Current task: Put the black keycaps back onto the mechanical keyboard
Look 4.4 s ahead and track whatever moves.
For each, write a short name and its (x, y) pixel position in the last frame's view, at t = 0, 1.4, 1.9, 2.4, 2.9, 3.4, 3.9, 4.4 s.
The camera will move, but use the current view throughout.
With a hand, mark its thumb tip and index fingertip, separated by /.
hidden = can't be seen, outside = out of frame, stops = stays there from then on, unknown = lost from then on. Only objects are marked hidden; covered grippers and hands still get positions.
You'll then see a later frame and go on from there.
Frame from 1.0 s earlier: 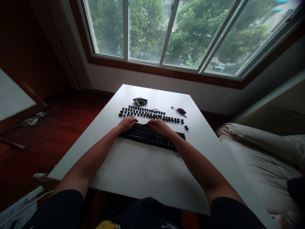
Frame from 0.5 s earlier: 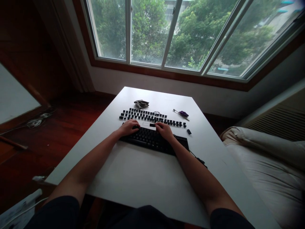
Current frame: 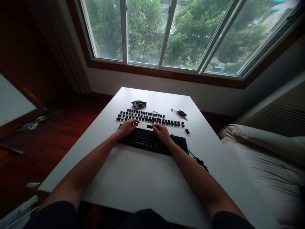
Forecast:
black-handled wire keycap puller: (149, 127) (148, 127) (148, 127) (148, 127) (150, 127) (148, 128) (145, 129) (139, 128)
black keycap: (137, 123) (133, 118) stops
left hand: (136, 125)/(140, 123) (134, 121)/(134, 119) (133, 121)/(134, 119) (132, 121)/(134, 119) (128, 120)/(130, 118) (124, 123)/(123, 122) (124, 127)/(123, 125) (122, 126)/(120, 125)
right hand: (153, 127)/(151, 127) (153, 128)/(152, 128) (153, 128)/(151, 128) (153, 128)/(151, 128) (153, 126)/(154, 126) (149, 126)/(149, 126) (146, 130)/(145, 129) (138, 128)/(138, 128)

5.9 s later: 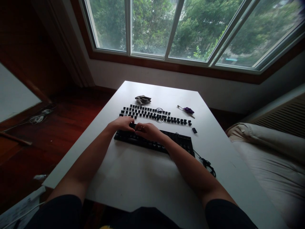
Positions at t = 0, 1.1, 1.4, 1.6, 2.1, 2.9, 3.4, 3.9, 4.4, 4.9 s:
black-handled wire keycap puller: hidden (146, 123) (147, 124) (147, 124) (148, 123) (152, 120) stops
left hand: (134, 131)/(134, 124) (141, 127)/(144, 127) (143, 128)/(145, 130) (143, 129)/(144, 130) (146, 128)/(145, 131) (146, 120)/(147, 122) (146, 116)/(146, 120) (147, 119)/(150, 120) (147, 120)/(147, 121) (145, 119)/(146, 116)
right hand: (136, 132)/(135, 131) (146, 120)/(146, 124) (148, 120)/(147, 123) (146, 121)/(146, 124) (148, 119)/(147, 123) (155, 114)/(152, 118) (156, 113)/(152, 117) (155, 113)/(153, 117) stops

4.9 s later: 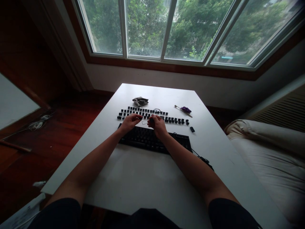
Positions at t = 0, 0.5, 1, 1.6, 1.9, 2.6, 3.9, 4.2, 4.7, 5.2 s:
left hand: (141, 121)/(142, 118) (141, 123)/(143, 117) (136, 119)/(138, 117) (138, 120)/(140, 118) (138, 120)/(139, 118) (133, 120)/(133, 119) (129, 122)/(129, 121) (129, 122)/(129, 121) (130, 123)/(129, 121) (135, 131)/(135, 127)

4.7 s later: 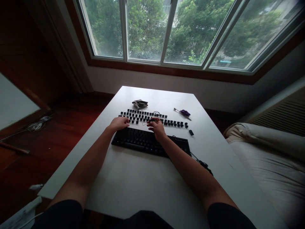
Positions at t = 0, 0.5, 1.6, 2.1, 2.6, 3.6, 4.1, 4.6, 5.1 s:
black-handled wire keycap puller: (150, 122) (147, 122) (143, 126) (143, 127) (144, 128) (146, 128) (149, 126) (150, 121) (150, 123)
left hand: (129, 125)/(128, 124) (134, 134)/(134, 130) (136, 131)/(136, 127) (136, 131)/(136, 127) (137, 131)/(136, 127) (136, 131)/(136, 127) (136, 131)/(136, 127) (142, 128)/(145, 126) (145, 127)/(146, 128)
right hand: (151, 122)/(153, 119) (148, 121)/(147, 121) (142, 128)/(142, 128) (141, 134)/(139, 134) (141, 130)/(142, 131) (147, 129)/(145, 130) (150, 126)/(149, 128) (153, 119)/(152, 120) (153, 119)/(153, 122)

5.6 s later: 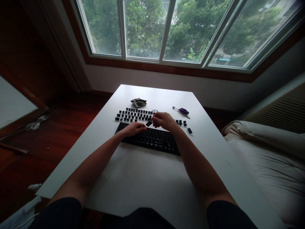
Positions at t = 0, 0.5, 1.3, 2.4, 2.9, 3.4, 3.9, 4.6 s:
black keycap: (145, 128) (145, 128) (140, 119) (140, 120) hidden hidden hidden hidden
left hand: (146, 129)/(147, 130) (146, 126)/(148, 129) (140, 121)/(142, 120) (139, 121)/(141, 120) (141, 125)/(143, 125) (142, 131)/(143, 127) stops
right hand: (151, 119)/(152, 121) (155, 117)/(156, 120) (159, 116)/(159, 118) (152, 121)/(151, 122) (150, 122)/(149, 123) (150, 122)/(150, 123) (143, 125)/(143, 127) (144, 135)/(141, 135)

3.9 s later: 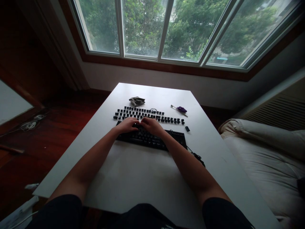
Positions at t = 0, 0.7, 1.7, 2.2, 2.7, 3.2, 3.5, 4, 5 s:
black-handled wire keycap puller: hidden hidden (148, 123) (149, 123) (153, 124) (156, 123) (157, 123) (155, 123) hidden
black keycap: hidden hidden (144, 124) (144, 124) (145, 123) (142, 117) (142, 118) (141, 118) hidden
left hand: (138, 129)/(140, 126) (138, 129)/(139, 126) (143, 126)/(146, 124) (145, 126)/(149, 125) (145, 125)/(149, 122) (142, 118)/(144, 117) (141, 120)/(143, 119) (141, 121)/(142, 119) (142, 126)/(143, 125)
right hand: (141, 123)/(141, 125) (142, 133)/(139, 133) (149, 123)/(146, 122) (149, 124)/(146, 123) (154, 124)/(151, 123) (156, 123)/(153, 122) (156, 123)/(153, 122) (155, 123)/(152, 122) (143, 126)/(143, 126)

